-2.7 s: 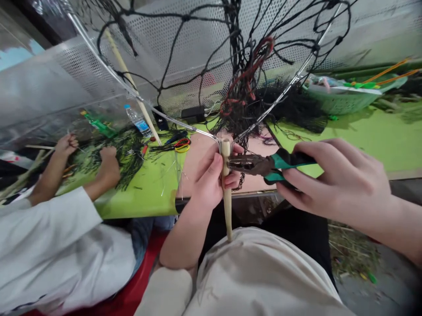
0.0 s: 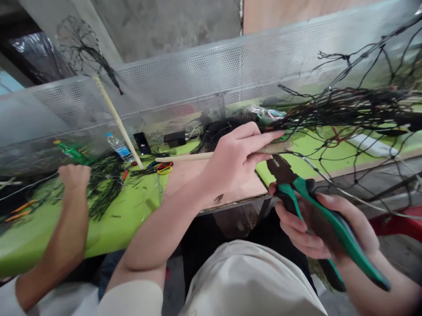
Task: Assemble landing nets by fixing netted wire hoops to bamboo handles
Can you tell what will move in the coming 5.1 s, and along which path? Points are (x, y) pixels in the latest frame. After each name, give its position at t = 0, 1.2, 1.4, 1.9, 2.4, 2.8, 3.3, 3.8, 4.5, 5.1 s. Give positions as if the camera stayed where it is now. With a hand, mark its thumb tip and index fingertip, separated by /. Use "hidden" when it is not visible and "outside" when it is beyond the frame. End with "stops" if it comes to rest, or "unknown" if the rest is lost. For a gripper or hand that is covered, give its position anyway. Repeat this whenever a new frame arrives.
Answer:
landing net with wire hoop and bamboo handle: (276, 147) (270, 153) (248, 119) (241, 108) (219, 147) (202, 156) (188, 156) (184, 157) (197, 160) (202, 159)
pliers with green and black handles: (300, 200) (271, 194) (263, 192) (266, 168) (272, 201) (275, 173) (245, 166) (251, 164) (234, 171) (233, 122)
left hand: (276, 152)/(290, 137) (260, 157)/(264, 150) (244, 133)/(242, 120) (234, 121)/(234, 117) (216, 157)/(220, 150) (199, 164)/(203, 156) (186, 163)/(188, 159) (183, 161)/(184, 157) (193, 167)/(191, 155) (204, 169)/(200, 154)
right hand: (318, 194)/(290, 205) (292, 203)/(255, 194) (258, 206)/(250, 178) (264, 177)/(266, 140) (280, 195)/(264, 184) (273, 178)/(282, 177) (240, 176)/(246, 177) (244, 172)/(245, 170) (232, 183)/(228, 181) (221, 133)/(226, 131)

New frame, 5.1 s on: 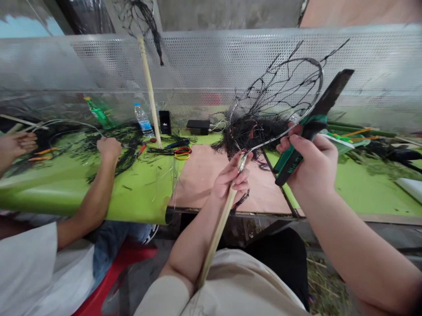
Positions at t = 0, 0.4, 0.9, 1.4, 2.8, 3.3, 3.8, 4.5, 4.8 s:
landing net with wire hoop and bamboo handle: (243, 158) (239, 158) (234, 160) (233, 158) (236, 156) (240, 158) (227, 150) (236, 155) (236, 154)
pliers with green and black handles: (311, 127) (304, 130) (271, 182) (263, 185) (266, 183) (284, 189) (280, 183) (275, 176) (277, 178)
left hand: (242, 170)/(242, 153) (236, 167)/(238, 154) (236, 170)/(237, 163) (232, 165)/(234, 161) (234, 164)/(241, 159) (238, 167)/(244, 156) (226, 161)/(235, 152) (234, 165)/(245, 159) (236, 166)/(245, 159)
right hand: (287, 135)/(291, 135) (279, 137)/(283, 136) (272, 190)/(274, 191) (266, 195)/(269, 193) (266, 195)/(275, 197) (284, 193)/(302, 196) unknown

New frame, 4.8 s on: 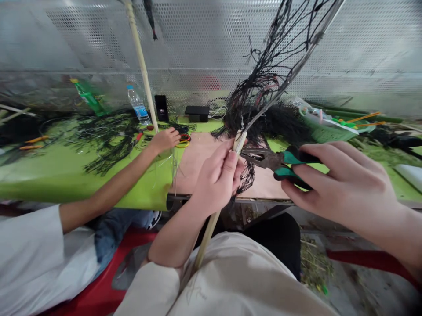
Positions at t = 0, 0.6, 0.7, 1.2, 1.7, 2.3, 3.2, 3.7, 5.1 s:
landing net with wire hoop and bamboo handle: (241, 137) (241, 138) (241, 137) (246, 137) (251, 140) (241, 140) (244, 139) (245, 138) (293, 148)
pliers with green and black handles: (282, 163) (282, 165) (283, 164) (287, 172) (302, 180) (280, 187) (280, 166) (280, 164) (367, 205)
left hand: (240, 149)/(249, 143) (241, 149)/(247, 143) (242, 150)/(247, 142) (245, 154)/(250, 140) (248, 159)/(251, 139) (241, 153)/(249, 144) (237, 148)/(254, 145) (241, 146)/(258, 143) (270, 168)/(302, 130)
right hand: (284, 176)/(298, 179) (285, 178)/(300, 182) (286, 178)/(294, 167) (289, 184)/(272, 162) (308, 168)/(308, 212) (297, 211)/(276, 201) (282, 175)/(288, 175) (279, 175)/(285, 169) (403, 235)/(352, 231)

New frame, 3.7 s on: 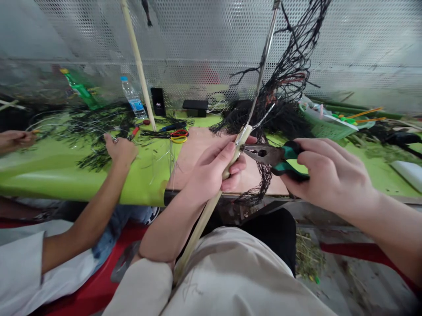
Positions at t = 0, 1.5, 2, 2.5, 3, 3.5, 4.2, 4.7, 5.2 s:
landing net with wire hoop and bamboo handle: (245, 132) (296, 142) (273, 111) (282, 130) (285, 133) (321, 59) hidden hidden (332, 101)
pliers with green and black handles: (280, 159) (374, 202) (300, 185) (303, 163) (305, 160) (307, 128) (401, 140) hidden (314, 139)
left hand: (240, 140)/(258, 137) (271, 163)/(307, 122) (271, 124)/(281, 117) (276, 134)/(294, 134) (281, 139)/(299, 139) (320, 68)/(330, 66) unknown
right hand: (279, 171)/(285, 164) (412, 234)/(357, 229) (292, 202)/(298, 155) (299, 171)/(306, 138) (308, 168)/(300, 145) (294, 147)/(311, 106) (341, 153)/(351, 124) unknown

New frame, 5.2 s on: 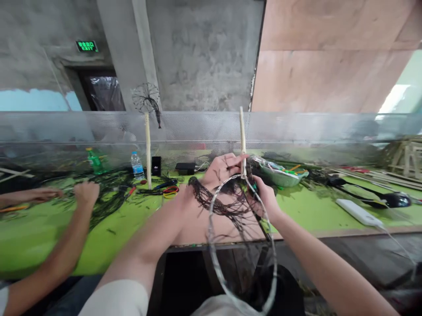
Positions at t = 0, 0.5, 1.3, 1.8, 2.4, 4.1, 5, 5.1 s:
landing net with wire hoop and bamboo handle: (244, 172) (234, 180) (231, 182) (227, 186) (228, 187) (212, 171) (217, 167) (217, 167)
pliers with green and black handles: (255, 189) (250, 185) (251, 185) (259, 187) (261, 187) (230, 196) (229, 182) (229, 183)
left hand: (244, 171)/(249, 159) (237, 172)/(237, 165) (233, 173)/(235, 163) (232, 176)/(233, 167) (234, 180)/(237, 171) (208, 174)/(207, 172) (214, 176)/(217, 179) (215, 177)/(216, 180)
right hand: (242, 191)/(243, 179) (249, 193)/(245, 179) (254, 190)/(247, 176) (261, 192)/(253, 177) (268, 190)/(258, 180) (220, 189)/(219, 188) (232, 189)/(229, 179) (233, 192)/(229, 182)

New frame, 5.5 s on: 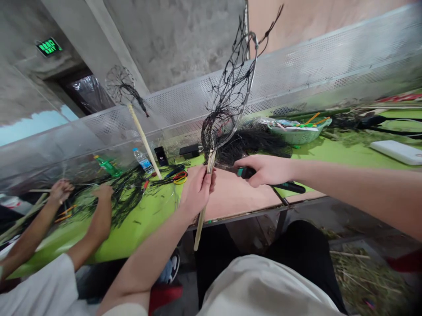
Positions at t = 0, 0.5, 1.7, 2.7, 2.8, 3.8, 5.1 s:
landing net with wire hoop and bamboo handle: (212, 155) (206, 157) (198, 146) (199, 128) (195, 128) (196, 125) (198, 125)
pliers with green and black handles: (247, 173) (248, 186) (229, 152) (223, 139) (221, 146) (224, 165) (215, 136)
left hand: (211, 171)/(216, 172) (207, 173)/(214, 175) (195, 151)/(202, 156) (198, 129)/(203, 134) (195, 128)/(200, 134) (198, 128)/(204, 126) (203, 130)/(202, 125)
right hand: (254, 184)/(239, 177) (256, 199)/(237, 188) (229, 161)/(226, 149) (219, 145)/(221, 138) (218, 152)/(220, 145) (220, 172)/(220, 170) (218, 148)/(212, 144)

